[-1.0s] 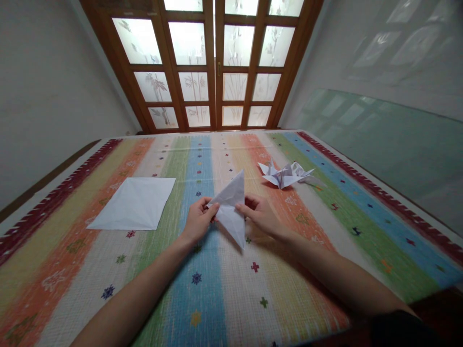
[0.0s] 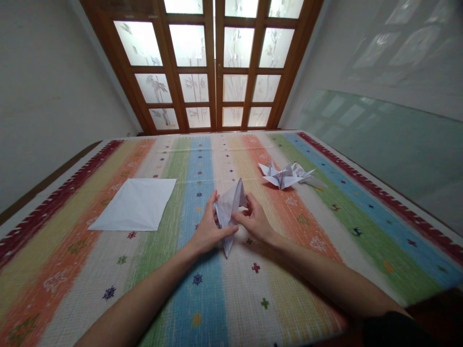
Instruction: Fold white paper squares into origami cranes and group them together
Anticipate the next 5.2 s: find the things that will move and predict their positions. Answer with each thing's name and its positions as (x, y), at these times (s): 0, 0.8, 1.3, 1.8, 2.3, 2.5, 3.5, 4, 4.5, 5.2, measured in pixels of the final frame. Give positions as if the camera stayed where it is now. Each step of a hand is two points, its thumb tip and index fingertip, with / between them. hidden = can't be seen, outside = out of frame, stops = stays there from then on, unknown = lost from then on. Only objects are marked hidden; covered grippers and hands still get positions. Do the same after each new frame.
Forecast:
folded white origami paper: (230, 211) (231, 214) (233, 222) (233, 221) (234, 221) (234, 222) (232, 215) (232, 214) (233, 212) (237, 209)
left hand: (238, 228)/(219, 190) (219, 215)/(224, 195) (221, 225)/(234, 211) (230, 231)/(234, 215) (231, 243)/(233, 207) (232, 245)/(233, 206) (233, 223)/(230, 195) (224, 212)/(243, 205) (229, 220)/(224, 220) (234, 213)/(235, 210)
right hand: (230, 213)/(232, 198) (241, 202)/(236, 199) (243, 214)/(230, 213) (244, 222)/(238, 221) (251, 220)/(249, 224) (253, 213)/(251, 216) (234, 245)/(238, 233) (241, 229)/(238, 226) (245, 225)/(240, 224) (244, 226)/(240, 223)

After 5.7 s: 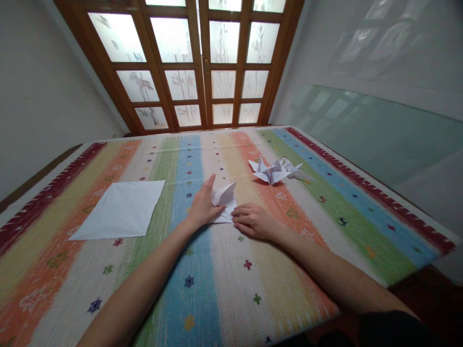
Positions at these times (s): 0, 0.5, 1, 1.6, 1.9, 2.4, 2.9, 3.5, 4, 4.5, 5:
folded white origami paper: (224, 204) (223, 206) (223, 203) (222, 223) (222, 214) (217, 213) (215, 207) (217, 212) (217, 210) (215, 248) (210, 246)
left hand: (223, 205)/(214, 174) (219, 199)/(218, 185) (216, 188)/(222, 186) (227, 194)/(226, 206) (224, 198)/(226, 183) (212, 215)/(213, 218) (212, 220)/(206, 227) (211, 219)/(209, 220) (214, 220)/(220, 214) (211, 207)/(208, 203) (206, 204)/(208, 207)
right hand: (235, 225)/(231, 224) (235, 225)/(232, 224) (233, 228)/(230, 224) (241, 206)/(230, 208) (236, 207)/(230, 206) (226, 214)/(226, 215) (218, 213)/(209, 213) (221, 202)/(221, 182) (223, 202)/(220, 198) (216, 211)/(215, 215) (216, 220)/(212, 219)

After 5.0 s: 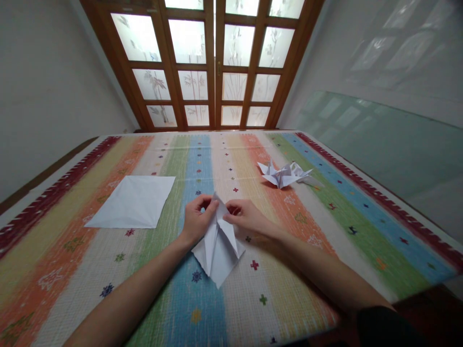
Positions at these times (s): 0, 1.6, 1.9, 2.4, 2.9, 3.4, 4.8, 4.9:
folded white origami paper: (218, 243) (232, 221) (233, 222) (234, 222) (227, 202) (231, 209) stops
left hand: (217, 202)/(218, 205) (238, 244)/(230, 209) (238, 245)/(231, 208) (239, 228)/(237, 208) (222, 208)/(212, 196) (226, 242)/(226, 198) (232, 218)/(221, 193) (233, 225)/(224, 194)
right hand: (224, 218)/(221, 217) (238, 235)/(234, 236) (243, 217)/(240, 203) (239, 219)/(240, 204) (236, 211)/(241, 196) (242, 193)/(238, 183) (238, 223)/(228, 222) (233, 228)/(225, 221)

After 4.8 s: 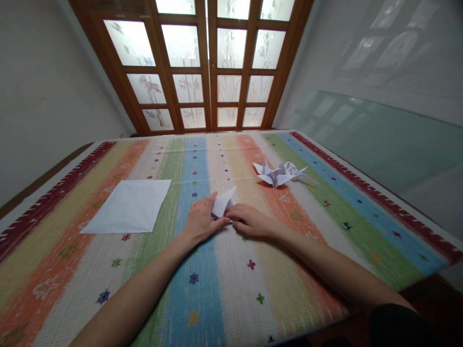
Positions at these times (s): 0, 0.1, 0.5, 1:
left hand: (228, 218)/(217, 194) (229, 225)/(220, 195) (222, 228)/(219, 198) (224, 219)/(216, 192)
right hand: (234, 223)/(224, 223) (229, 229)/(221, 222) (224, 230)/(221, 228) (225, 221)/(223, 224)

